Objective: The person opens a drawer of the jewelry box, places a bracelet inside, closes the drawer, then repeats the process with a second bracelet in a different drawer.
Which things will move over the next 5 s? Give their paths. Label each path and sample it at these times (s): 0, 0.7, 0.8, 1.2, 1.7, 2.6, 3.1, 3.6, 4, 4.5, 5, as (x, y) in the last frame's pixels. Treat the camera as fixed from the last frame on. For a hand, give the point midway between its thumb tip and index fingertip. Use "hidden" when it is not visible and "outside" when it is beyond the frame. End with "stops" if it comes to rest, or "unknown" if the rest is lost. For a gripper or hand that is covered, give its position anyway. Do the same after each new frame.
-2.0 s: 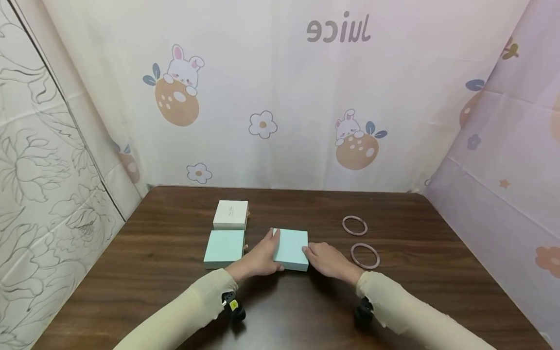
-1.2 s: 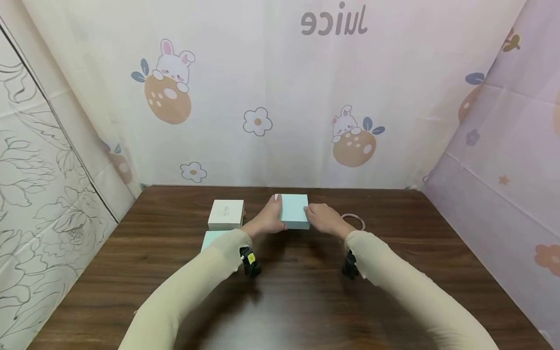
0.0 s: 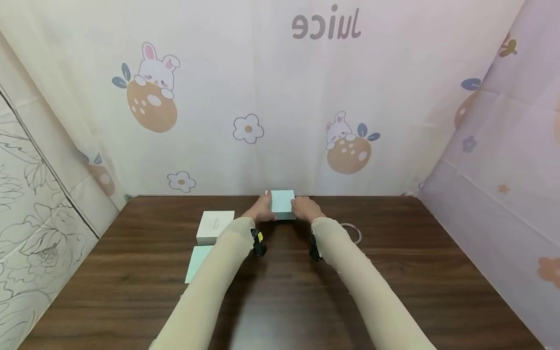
mint green jewelry box: (200, 264) (200, 264) (200, 264) (200, 264) (200, 264) (200, 264) (205, 272) (205, 271) (205, 271) (210, 269) (221, 271)
right hand: (302, 207) (302, 212) (302, 212) (305, 206) (297, 212) (254, 249) (238, 265) (234, 265) (235, 266) (239, 264) (252, 265)

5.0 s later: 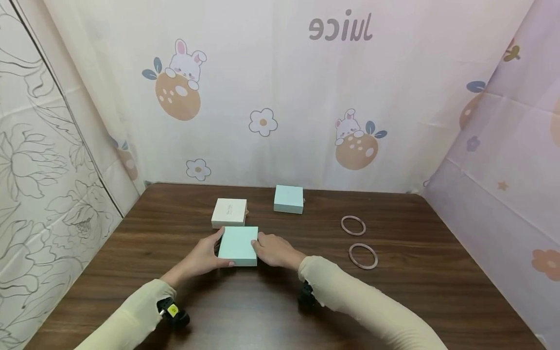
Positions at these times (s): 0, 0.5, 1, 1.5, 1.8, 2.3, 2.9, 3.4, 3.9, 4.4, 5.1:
mint green jewelry box: (238, 245) (257, 245) (277, 246) (289, 250) stops
left hand: (236, 245) (255, 245) (275, 246) (286, 251) stops
right hand: (263, 246) (281, 246) (300, 248) (310, 253) (311, 252) (314, 253) (319, 255) stops

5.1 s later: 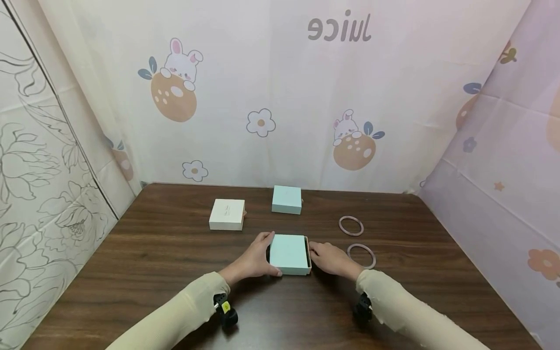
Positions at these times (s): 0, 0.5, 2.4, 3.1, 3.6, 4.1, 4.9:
right hand: (320, 257) (321, 256) (331, 257) (333, 257) (335, 258) (339, 258) (344, 259)

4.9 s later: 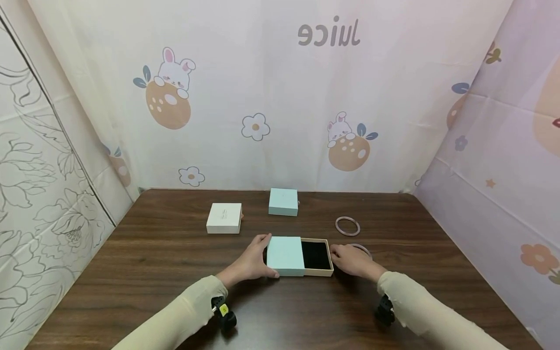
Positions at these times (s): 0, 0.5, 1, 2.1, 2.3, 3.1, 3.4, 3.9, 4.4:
pale pink bangle bracelet: (358, 256) (358, 256) (358, 256) (359, 257) (359, 256) (352, 255) (350, 253) (344, 250) (337, 248)
right hand: (341, 259) (343, 256) (362, 252) (377, 255) (379, 256) (373, 255) (371, 253) (364, 251) (357, 248)

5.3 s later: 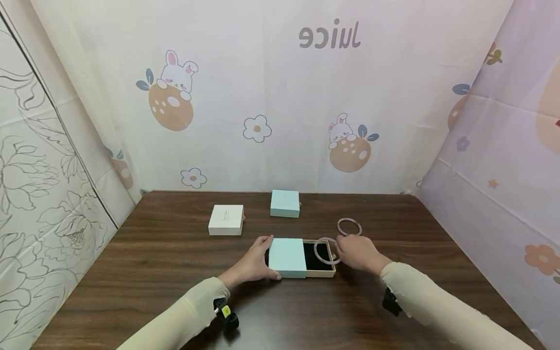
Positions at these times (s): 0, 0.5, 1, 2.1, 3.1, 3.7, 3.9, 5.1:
pale pink bangle bracelet: (328, 251) (323, 252) (319, 254) (316, 255) (316, 255) (316, 255) (316, 256) (310, 256)
right hand: (348, 250) (345, 250) (341, 250) (337, 250) (336, 250) (336, 251) (340, 250) (342, 261)

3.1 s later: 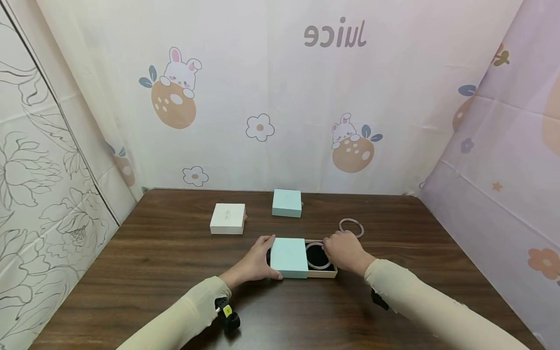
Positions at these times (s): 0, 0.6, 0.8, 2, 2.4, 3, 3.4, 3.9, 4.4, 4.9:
right hand: (338, 251) (338, 252) (342, 251) (344, 262) (342, 261) (340, 260) (336, 260) (332, 260) (329, 260) (327, 261)

